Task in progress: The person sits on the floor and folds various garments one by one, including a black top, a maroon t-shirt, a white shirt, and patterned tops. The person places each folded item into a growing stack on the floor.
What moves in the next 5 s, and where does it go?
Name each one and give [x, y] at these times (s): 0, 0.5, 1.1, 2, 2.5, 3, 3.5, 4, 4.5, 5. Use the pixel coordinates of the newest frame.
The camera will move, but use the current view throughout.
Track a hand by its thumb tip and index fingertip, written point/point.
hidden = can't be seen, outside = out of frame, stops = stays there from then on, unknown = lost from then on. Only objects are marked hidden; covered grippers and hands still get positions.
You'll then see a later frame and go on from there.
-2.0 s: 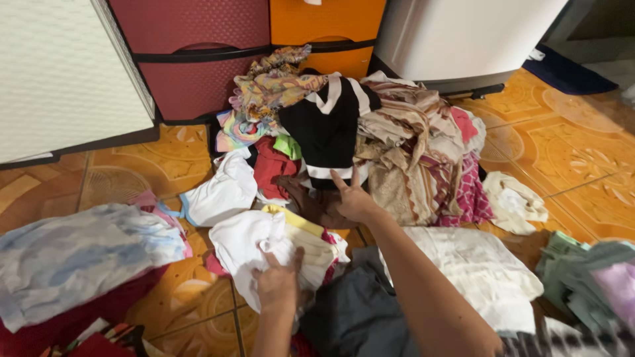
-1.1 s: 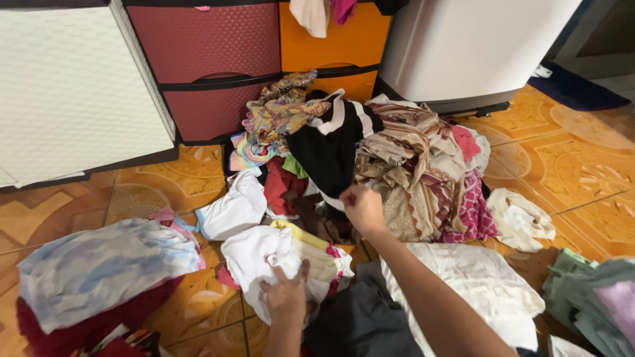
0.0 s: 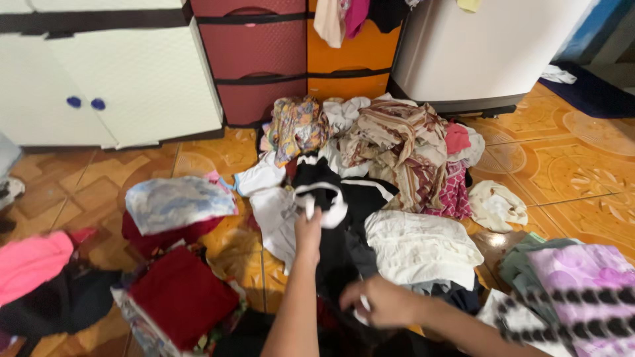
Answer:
black top with white trim: [337, 218] [383, 160] [376, 233] [367, 219] [369, 231] [367, 235] [368, 232] [363, 232] [376, 203] [384, 225]
left hand: [319, 209]/[322, 208] [365, 83]/[379, 79] [330, 189]/[316, 207] [316, 178]/[325, 173] [291, 173]/[323, 170] [292, 175]/[335, 171] [296, 191]/[291, 205] [292, 197]/[291, 201] [225, 171]/[233, 170] [252, 163]/[247, 149]
right hand: [363, 313]/[349, 308] [365, 219]/[369, 188] [442, 173]/[411, 172] [452, 184]/[432, 186] [434, 193]/[453, 187] [423, 214]/[421, 209] [439, 209]/[445, 208] [456, 189]/[464, 191] [551, 135]/[560, 132] [525, 171]/[531, 130]

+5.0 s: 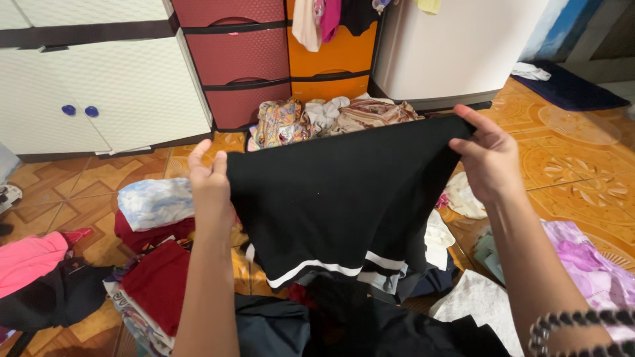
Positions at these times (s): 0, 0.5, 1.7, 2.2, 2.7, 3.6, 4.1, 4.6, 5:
black top with white trim: [337, 198] [351, 182] [358, 176] [380, 204] [354, 196] [367, 202] [362, 209] [353, 206] [340, 201]
left hand: [221, 152]/[218, 140] [239, 149]/[230, 130] [220, 168]/[205, 117] [372, 174]/[371, 114] [346, 153]/[338, 99] [288, 159]/[273, 150] [329, 214]/[339, 204] [301, 193]/[319, 202] [301, 206]/[322, 212]
right hand: [456, 145]/[458, 111] [460, 141]/[476, 94] [514, 132]/[508, 105] [372, 141]/[382, 125] [386, 188]/[418, 141] [385, 179]/[376, 178] [379, 158]/[362, 164] [376, 135]/[359, 140] [370, 140]/[353, 140]

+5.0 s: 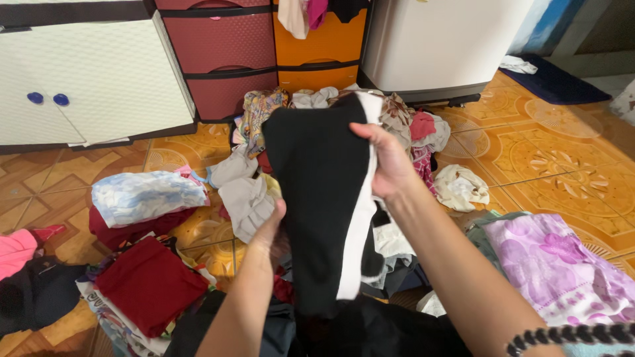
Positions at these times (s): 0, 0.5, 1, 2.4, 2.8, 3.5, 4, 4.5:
black top with white trim: [322, 193] [324, 187] [329, 169] [257, 325] [251, 350] [285, 345] stops
white garment with dark buttons: [248, 205] [248, 205] [248, 205] [248, 205] [248, 205] [246, 207] [251, 201] [321, 212]
left hand: [283, 199]/[305, 205] [304, 198]/[298, 174] [308, 187]/[286, 141] [216, 175]/[223, 168] [247, 202]/[248, 194] [280, 235]/[278, 216] [280, 226]/[267, 222] [298, 154]/[304, 146]
right hand: [354, 129]/[336, 129] [364, 146]/[357, 141] [380, 137]/[385, 98] [252, 292]/[253, 265] [245, 342]/[244, 314] [302, 241]/[303, 227] [311, 232]/[310, 217] [330, 199]/[331, 176]

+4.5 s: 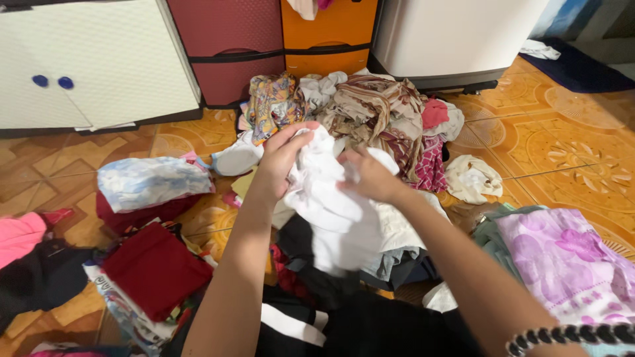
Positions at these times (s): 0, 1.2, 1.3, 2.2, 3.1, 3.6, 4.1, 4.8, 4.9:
white garment with dark buttons: [332, 203] [382, 223] [379, 222] [392, 223] [363, 204] [355, 147] [341, 177] [341, 195] [324, 187]
left hand: [308, 138]/[314, 129] [338, 182]/[327, 158] [357, 190]/[341, 146] [354, 180]/[348, 162] [321, 178]/[318, 161] [363, 156]/[364, 145] [328, 125]/[334, 120] [335, 189]/[328, 147] [322, 173]/[312, 152]
right hand: [340, 186]/[342, 162] [391, 146]/[384, 141] [388, 147]/[378, 142] [377, 152]/[369, 144] [415, 164]/[396, 161] [354, 143]/[346, 131] [355, 206]/[360, 160] [347, 171]/[341, 162] [339, 163]/[340, 146]

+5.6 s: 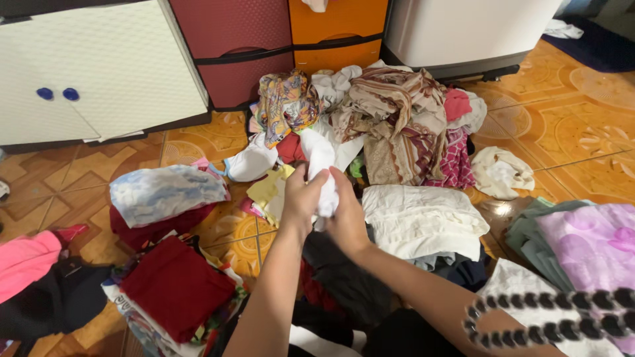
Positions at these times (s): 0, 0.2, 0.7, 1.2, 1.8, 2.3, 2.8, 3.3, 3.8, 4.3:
white garment with dark buttons: [320, 174] [301, 158] [278, 172] [278, 171] [300, 212] stops
white camisole with blue trim: [251, 161] [251, 161] [251, 161] [251, 161] [251, 161] [250, 154] [272, 148] [339, 164] [396, 171] [388, 199]
left hand: [325, 171]/[325, 164] [302, 160]/[304, 149] [245, 173]/[252, 166] [249, 187]/[248, 180] [269, 179]/[261, 176] [242, 141]/[233, 123] [252, 111]/[245, 90] [278, 149]/[296, 128] [368, 171]/[329, 129] [302, 189]/[296, 168]
right hand: [326, 210]/[335, 168] [329, 179]/[328, 153] [292, 225]/[286, 197] [298, 231]/[289, 199] [299, 228]/[286, 201] [297, 230]/[285, 204] [274, 182]/[299, 138] [406, 113]/[403, 109] [447, 120]/[422, 99] [492, 157]/[475, 139]

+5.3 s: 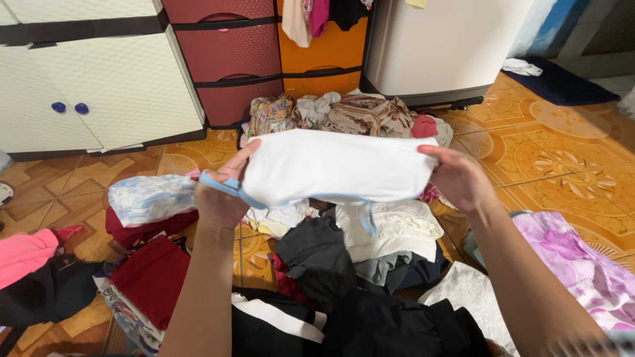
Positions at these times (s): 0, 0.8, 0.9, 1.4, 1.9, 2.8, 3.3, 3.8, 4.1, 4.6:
white camisole with blue trim: [337, 169] [359, 169] [356, 172] [338, 180] [351, 199] [305, 314] outside [282, 350] stops
left hand: [223, 178]/[261, 144] [271, 205]/[288, 166] [265, 188]/[283, 165] [261, 174]/[259, 147] [339, 198]/[339, 156] [331, 166]/[324, 122] [307, 188]/[305, 166] [317, 210]/[318, 195] [316, 216]/[317, 202] [316, 229]/[317, 214]
right hand: [438, 165]/[422, 150] [441, 152]/[444, 130] [436, 151]/[440, 132] [418, 151]/[412, 151] [343, 168]/[344, 164] [289, 268]/[280, 238] outside/[236, 337] [322, 274]/[313, 253] [346, 286]/[337, 271] [342, 274]/[333, 261]

